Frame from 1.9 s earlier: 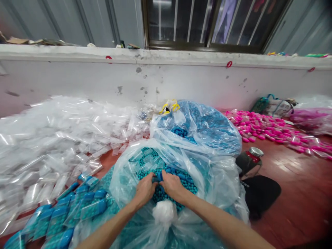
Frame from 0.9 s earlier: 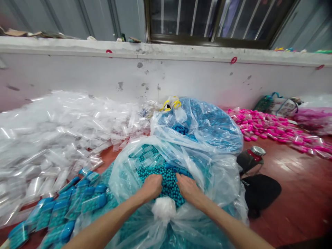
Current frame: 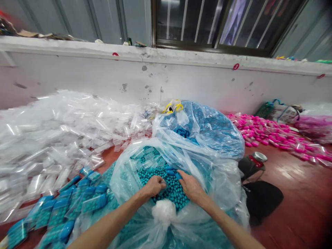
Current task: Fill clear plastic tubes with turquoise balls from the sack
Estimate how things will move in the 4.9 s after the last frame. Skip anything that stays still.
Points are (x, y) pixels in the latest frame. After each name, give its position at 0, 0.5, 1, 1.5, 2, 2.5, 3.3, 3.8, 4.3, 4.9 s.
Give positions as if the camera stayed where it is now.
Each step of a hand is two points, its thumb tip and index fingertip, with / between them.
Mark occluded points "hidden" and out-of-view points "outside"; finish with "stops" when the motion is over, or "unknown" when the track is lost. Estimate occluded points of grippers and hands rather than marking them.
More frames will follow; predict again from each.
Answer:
clear plastic tube: (161, 185) (168, 182) (165, 184) (165, 187) (164, 187) (163, 187) (162, 187) (163, 188) (138, 188) hidden
blue tube cap: (178, 176) (180, 175) (171, 176) (170, 177) (170, 180) (167, 179) (165, 182) (164, 180) (141, 183) hidden
left hand: (167, 188)/(166, 188) (176, 181)/(173, 181) (172, 182)/(171, 177) (171, 184)/(172, 177) (168, 184)/(168, 176) (168, 182)/(168, 174) (169, 185)/(167, 178) (169, 183)/(168, 178) (142, 186)/(142, 182) (156, 169)/(158, 166)
right hand: (181, 180)/(177, 172) (183, 180)/(179, 177) (175, 177)/(171, 173) (177, 182)/(168, 178) (177, 186)/(170, 184) (174, 181)/(167, 179) (171, 182)/(169, 179) (159, 200)/(163, 176) (160, 202)/(162, 174) (171, 171)/(168, 170)

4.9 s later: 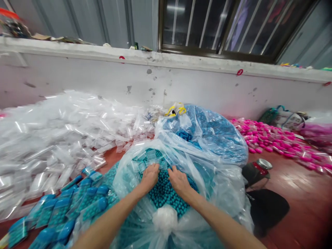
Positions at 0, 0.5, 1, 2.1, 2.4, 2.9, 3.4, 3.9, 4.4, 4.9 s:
clear plastic tube: (155, 169) (158, 187) (169, 186) (172, 180) hidden hidden hidden hidden hidden (169, 185)
clear sack of turquoise balls: (170, 201) (170, 201) (170, 201) (170, 201) (170, 201) (170, 201) (170, 201) (178, 187) (175, 192) (175, 198)
left hand: (158, 172)/(160, 169) (161, 188)/(162, 188) (171, 187)/(172, 188) (174, 183)/(176, 179) (169, 181)/(171, 177) (189, 170)/(194, 164) (192, 173)/(196, 165) (195, 178)/(195, 169) (193, 190)/(193, 177) (186, 199)/(188, 205)
right hand: (173, 175)/(170, 174) (178, 182)/(179, 185) (184, 185)/(179, 181) (187, 183)/(183, 180) (191, 181)/(186, 171) (197, 184)/(190, 176) (202, 175)/(198, 170) (206, 171)/(206, 163) (205, 172)/(207, 166) (209, 179)/(207, 179)

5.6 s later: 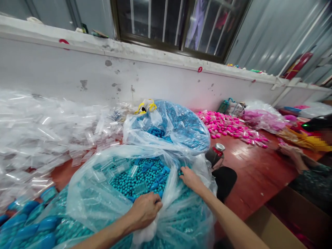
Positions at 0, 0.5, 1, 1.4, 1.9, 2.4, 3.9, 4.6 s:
clear plastic tube: (141, 189) (141, 189) (141, 189) (141, 189) (133, 189) (135, 191) (144, 182) (140, 183)
left hand: (160, 202)/(161, 208) (161, 203)/(162, 208) (160, 204)/(163, 203) (163, 206)/(165, 207) (134, 190)/(137, 182) (133, 191)/(138, 184) (151, 183)/(146, 182) (145, 178)/(144, 177)
right hand: (183, 175)/(181, 174) (184, 174)/(180, 176) (181, 162)/(178, 159) (175, 172)/(171, 173) (158, 182)/(156, 184) (143, 190)/(141, 187) (155, 167)/(153, 172) (153, 164)/(152, 159)

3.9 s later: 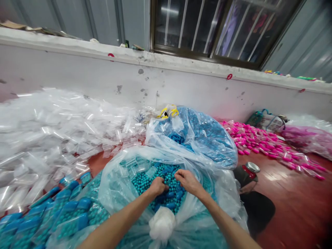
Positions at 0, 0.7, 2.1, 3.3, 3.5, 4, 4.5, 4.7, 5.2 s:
clear plastic tube: (163, 187) (160, 187) (159, 190) (159, 198) (160, 199) (155, 198) (156, 194) (158, 195) (159, 198)
blue tube cap: hidden hidden (163, 183) (163, 190) (163, 193) (158, 190) (157, 186) (158, 186) (159, 189)
left hand: (169, 189)/(165, 186) (165, 183)/(164, 181) (162, 184)/(162, 175) (164, 195)/(165, 182) (163, 196)/(166, 186) (161, 190)/(160, 186) (162, 187)/(159, 176) (163, 188)/(163, 181) (165, 188)/(164, 184)
right hand: (176, 174)/(174, 179) (173, 169)/(171, 164) (169, 187)/(161, 183) (167, 194)/(164, 199) (168, 197)/(164, 197) (169, 192)/(162, 185) (154, 217)/(157, 176) (154, 210)/(157, 177) (153, 211)/(156, 182)

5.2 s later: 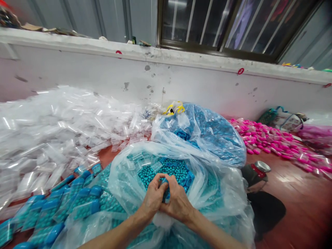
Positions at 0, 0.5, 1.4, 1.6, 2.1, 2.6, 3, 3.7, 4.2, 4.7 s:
clear plastic tube: hidden hidden (151, 171) (157, 171) (158, 177) (161, 175) (162, 176) (164, 174) (165, 178) (163, 181)
blue tube cap: hidden hidden (169, 171) (167, 169) (175, 169) (175, 171) (175, 170) (177, 166) (170, 170) (166, 174)
left hand: (170, 181)/(169, 178) (102, 178)/(104, 169) (151, 178)/(152, 177) (164, 169)/(163, 171) (159, 179)/(162, 177) (169, 178)/(169, 178) (168, 178)/(163, 178) (170, 172)/(169, 174) (171, 175)/(172, 171) (168, 174)/(167, 170)
right hand: (158, 202)/(161, 175) (177, 179)/(174, 181) (167, 175)/(167, 172) (164, 170)/(164, 172) (176, 173)/(173, 173) (176, 174)/(173, 168) (181, 173)/(175, 171) (178, 169)/(175, 162) (172, 171)/(167, 170) (171, 177)/(166, 182)

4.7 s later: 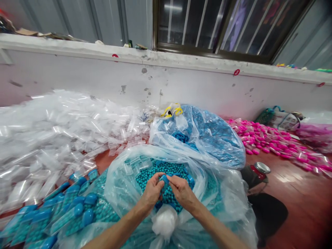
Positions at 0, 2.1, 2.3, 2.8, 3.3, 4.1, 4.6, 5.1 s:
clear plastic tube: (161, 187) (69, 196) hidden hidden hidden hidden hidden hidden
blue tube cap: (164, 179) (80, 187) hidden hidden hidden hidden hidden hidden
clear sack of turquoise balls: (169, 205) (169, 205) (169, 205) (163, 226) (162, 219) (158, 203) (163, 213) (163, 206)
left hand: (167, 179)/(165, 175) (73, 192)/(69, 182) (63, 198)/(56, 183) outside/(147, 230) (151, 212)/(152, 196) unknown
right hand: (169, 182)/(165, 187) (216, 226)/(211, 207) outside/(218, 229) (188, 247)/(184, 217) (184, 197)/(183, 196) (191, 218)/(178, 210) outside (163, 158)/(162, 152)

